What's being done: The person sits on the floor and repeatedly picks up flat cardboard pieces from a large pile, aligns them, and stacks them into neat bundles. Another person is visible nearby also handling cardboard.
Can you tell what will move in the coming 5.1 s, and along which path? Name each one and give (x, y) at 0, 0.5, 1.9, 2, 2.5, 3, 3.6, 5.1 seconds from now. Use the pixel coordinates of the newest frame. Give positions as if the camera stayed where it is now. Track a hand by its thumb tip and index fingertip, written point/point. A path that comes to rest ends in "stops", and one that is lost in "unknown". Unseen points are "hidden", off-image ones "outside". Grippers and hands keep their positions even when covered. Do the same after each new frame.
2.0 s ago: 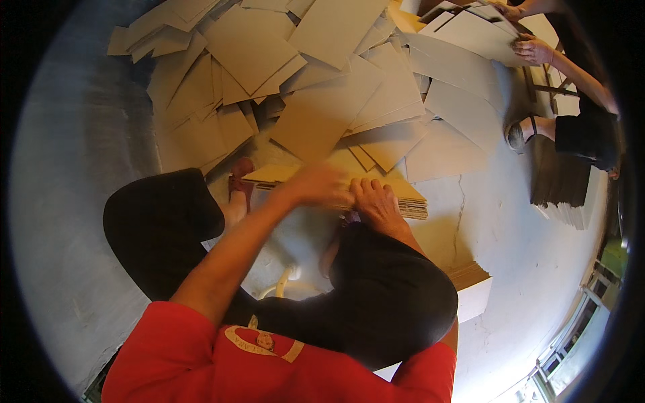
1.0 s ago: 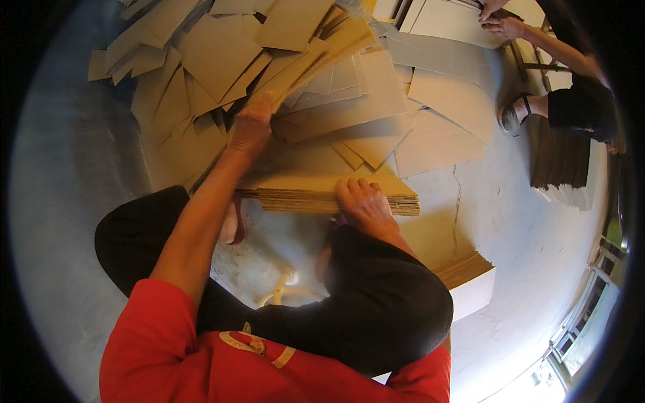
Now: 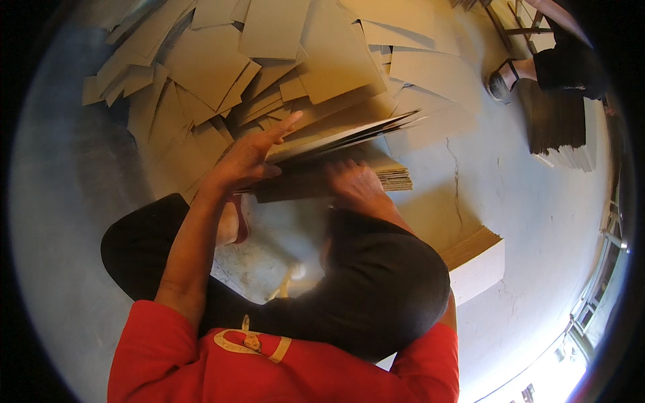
thick stack of cardboard sheets: (322, 179) (325, 179) (317, 186) (312, 187) stops
loose bunch of cardboard sheets: (338, 55) (338, 55) (338, 55) (338, 55) (330, 52) (348, 69) (390, 102) (338, 86)
grey-brown cardboard sheet: hidden hidden hidden hidden (262, 100) (279, 112) (307, 112) (274, 109)
left hand: (280, 168)/(301, 124) (299, 201)/(326, 141) (313, 199)/(330, 175) (311, 198)/(325, 176) (322, 201)/(331, 184) (323, 199)/(332, 181) (318, 204)/(329, 187) (318, 205)/(329, 185)
right hand: (339, 203)/(333, 171) (340, 205)/(331, 170) (407, 119)/(413, 113) (391, 101)/(407, 76) (358, 62)/(366, 66) (396, 105)/(396, 92) (429, 148)/(431, 141) (375, 72)/(393, 65)

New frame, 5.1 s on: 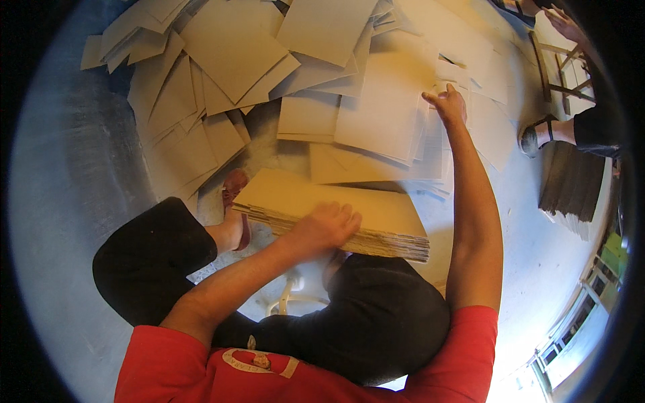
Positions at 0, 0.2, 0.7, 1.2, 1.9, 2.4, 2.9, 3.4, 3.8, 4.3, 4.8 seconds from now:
thick stack of cardboard sheets: (333, 217) (335, 216) (337, 218) (333, 220) (322, 256) (322, 256) (322, 256) (349, 247) (353, 234) (344, 208) (408, 222)
loose bunch of cardboard sheets: (385, 106) (387, 104) (388, 111) (490, 95) (468, 133) (438, 163) (429, 190) (360, 175) (363, 198) (370, 189) hidden
grey-brown cardboard sheet: (310, 117) (310, 117) (312, 123) (360, 89) (326, 126) (333, 201) (205, 50) hidden hidden hidden hidden
left hand: (339, 235)/(355, 216) (344, 235)/(359, 218) (349, 233)/(361, 219) (349, 231)/(353, 222) (363, 197)/(386, 170) (325, 190)/(334, 168) (164, 73)/(173, 54) (314, 201)/(342, 178) (319, 230)/(350, 195) (343, 218)/(353, 189) (415, 218)/(428, 206)
right hand: (422, 95)/(440, 92) (415, 86)/(440, 80) (416, 96)/(417, 88) (526, 123)/(530, 110) (477, 168)/(484, 148) (483, 159)/(485, 140) (394, 189)/(383, 175) (415, 237)/(409, 234) (381, 224)/(375, 213) (354, 238)/(352, 221) (413, 241)/(441, 220)

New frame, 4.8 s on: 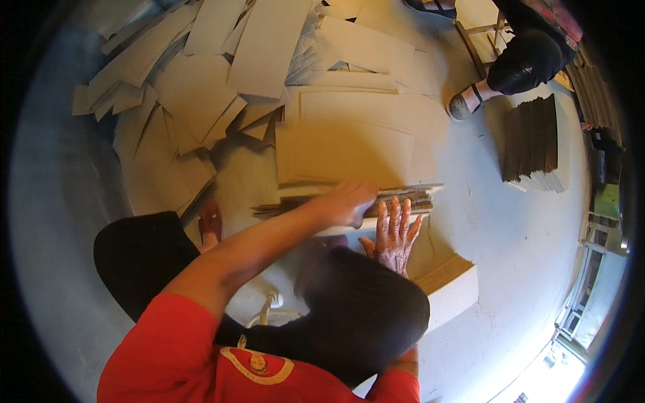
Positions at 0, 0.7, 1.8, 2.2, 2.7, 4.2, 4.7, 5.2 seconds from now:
thick stack of cardboard sheets: (345, 207) (352, 192) (340, 230) (352, 198) (360, 194) (320, 206) (318, 207) (323, 205)
few long cardboard sheets: (348, 83) (363, 99) (358, 201) (363, 186) hidden hidden hidden hidden
rectangular cardboard sheet: (345, 153) (345, 153) (345, 153) (345, 153) (345, 153) (340, 160) (321, 187) hidden
rectangular cardboard sheet: hidden (424, 163) (424, 163) (424, 163) (424, 163) (424, 163) (424, 163) (395, 173)
left hand: (361, 210)/(369, 196) (352, 102)/(347, 65) (337, 242)/(362, 198) (353, 214)/(361, 175) (327, 215)/(353, 163) (308, 220)/(327, 196) (311, 226)/(333, 203) (313, 221)/(333, 201)
right hand: (366, 233)/(383, 204) (376, 213)/(372, 189) (365, 242)/(369, 228) (374, 226)/(382, 207) (378, 222)/(413, 199) (380, 156)/(379, 148) (398, 170)/(397, 166) (436, 166)/(440, 172)

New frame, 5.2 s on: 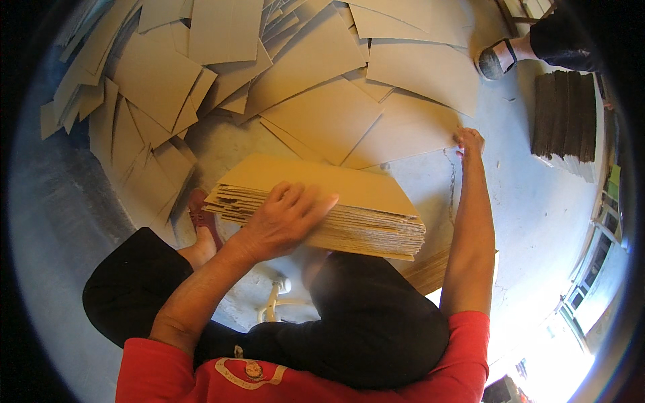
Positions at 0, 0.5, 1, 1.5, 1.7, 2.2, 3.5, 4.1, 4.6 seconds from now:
thick stack of cardboard sheets: (317, 210) (314, 209) (311, 209) (311, 210) (314, 207) (315, 208) (302, 211) (303, 212) (308, 220)
rectangular cardboard sheet: (405, 131) (398, 132) (467, 144) (318, 178) (321, 177) (320, 177) hidden hidden hidden
rectangular cardboard sheet: (423, 74) (423, 74) (423, 74) (423, 74) (423, 74) (440, 58) (306, 182) hidden hidden
rectangular cardboard sheet: (324, 118) (324, 118) (324, 118) (324, 118) (324, 118) (324, 118) (318, 121) (404, 116) (302, 187)
left hand: (309, 218)/(332, 194) (299, 223)/(329, 193) (301, 224)/(325, 194) (314, 228)/(334, 200) (318, 228)/(339, 203) (317, 227)/(338, 203) (319, 227)/(337, 207) (318, 227)/(335, 204) (317, 236)/(332, 211)
right hand: (454, 124)/(459, 132) (443, 130)/(447, 129) (501, 199)/(501, 185) (423, 165)/(420, 163) (430, 105)/(434, 113) (443, 65)/(438, 67) (343, 102)/(358, 82) (475, 133)/(473, 130) (397, 180)/(378, 172)

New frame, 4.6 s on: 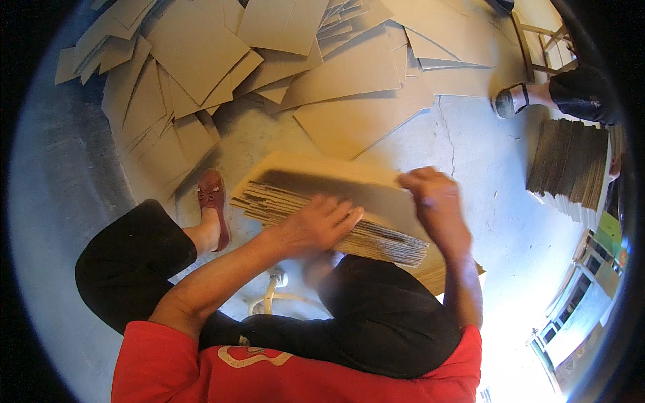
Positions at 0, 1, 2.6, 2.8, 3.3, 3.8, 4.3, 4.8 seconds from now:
thick stack of cardboard sheets: (331, 217) (331, 210) (324, 207) (328, 205) (331, 202) (328, 201) (324, 200) (332, 201)
rectangular cardboard sheet: (361, 121) (357, 123) (305, 157) (301, 166) (317, 170) (313, 165) hidden hidden
small cardboard sheet: hidden hidden (388, 106) (388, 106) (415, 103) (369, 99) hidden hidden
long cardboard sheet: (348, 73) (348, 73) (348, 73) (348, 73) (348, 73) (348, 73) (338, 63) (348, 132)
left hand: (337, 233)/(356, 211) (339, 237)/(357, 210) (333, 229)/(362, 212) (332, 225)/(363, 196) (329, 229)/(357, 193) (332, 220)/(357, 189) (335, 223)/(358, 189) (327, 222)/(350, 186)
right hand: (419, 191)/(405, 182) (419, 88)/(425, 86) (350, 166)/(348, 159) (366, 183)/(355, 179) (429, 112)/(431, 117) (376, 99)/(381, 101) (374, 61)/(373, 60) (380, 117)/(373, 108)

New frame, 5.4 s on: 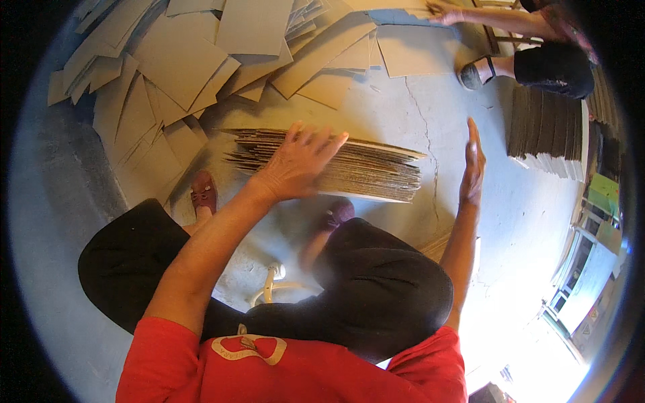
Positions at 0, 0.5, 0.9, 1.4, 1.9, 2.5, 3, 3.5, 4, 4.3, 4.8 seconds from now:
thick stack of cardboard sheets: (324, 166) (338, 172) (335, 173) (338, 168) (335, 171) (371, 101) (372, 71) (375, 132) (387, 131) (383, 125) (378, 134)
left hand: (320, 187)/(348, 135) (313, 188)/(340, 144) (313, 178)/(331, 152) (316, 173)/(331, 150) (313, 184)/(332, 154) (338, 208)/(322, 157) (319, 157)/(321, 100) (319, 181)/(325, 134) (328, 178)/(321, 96) (329, 172)/(322, 90) (337, 174)/(328, 85)
right hand: (458, 137)/(456, 119) (353, 197)/(370, 153) (337, 192)/(340, 150) (347, 183)/(343, 145) (346, 187)/(344, 145) (406, 180)/(451, 112) (394, 186)/(432, 126) (401, 180)/(393, 156) (392, 238)/(460, 149) (386, 214)/(438, 127) (388, 184)/(435, 88)

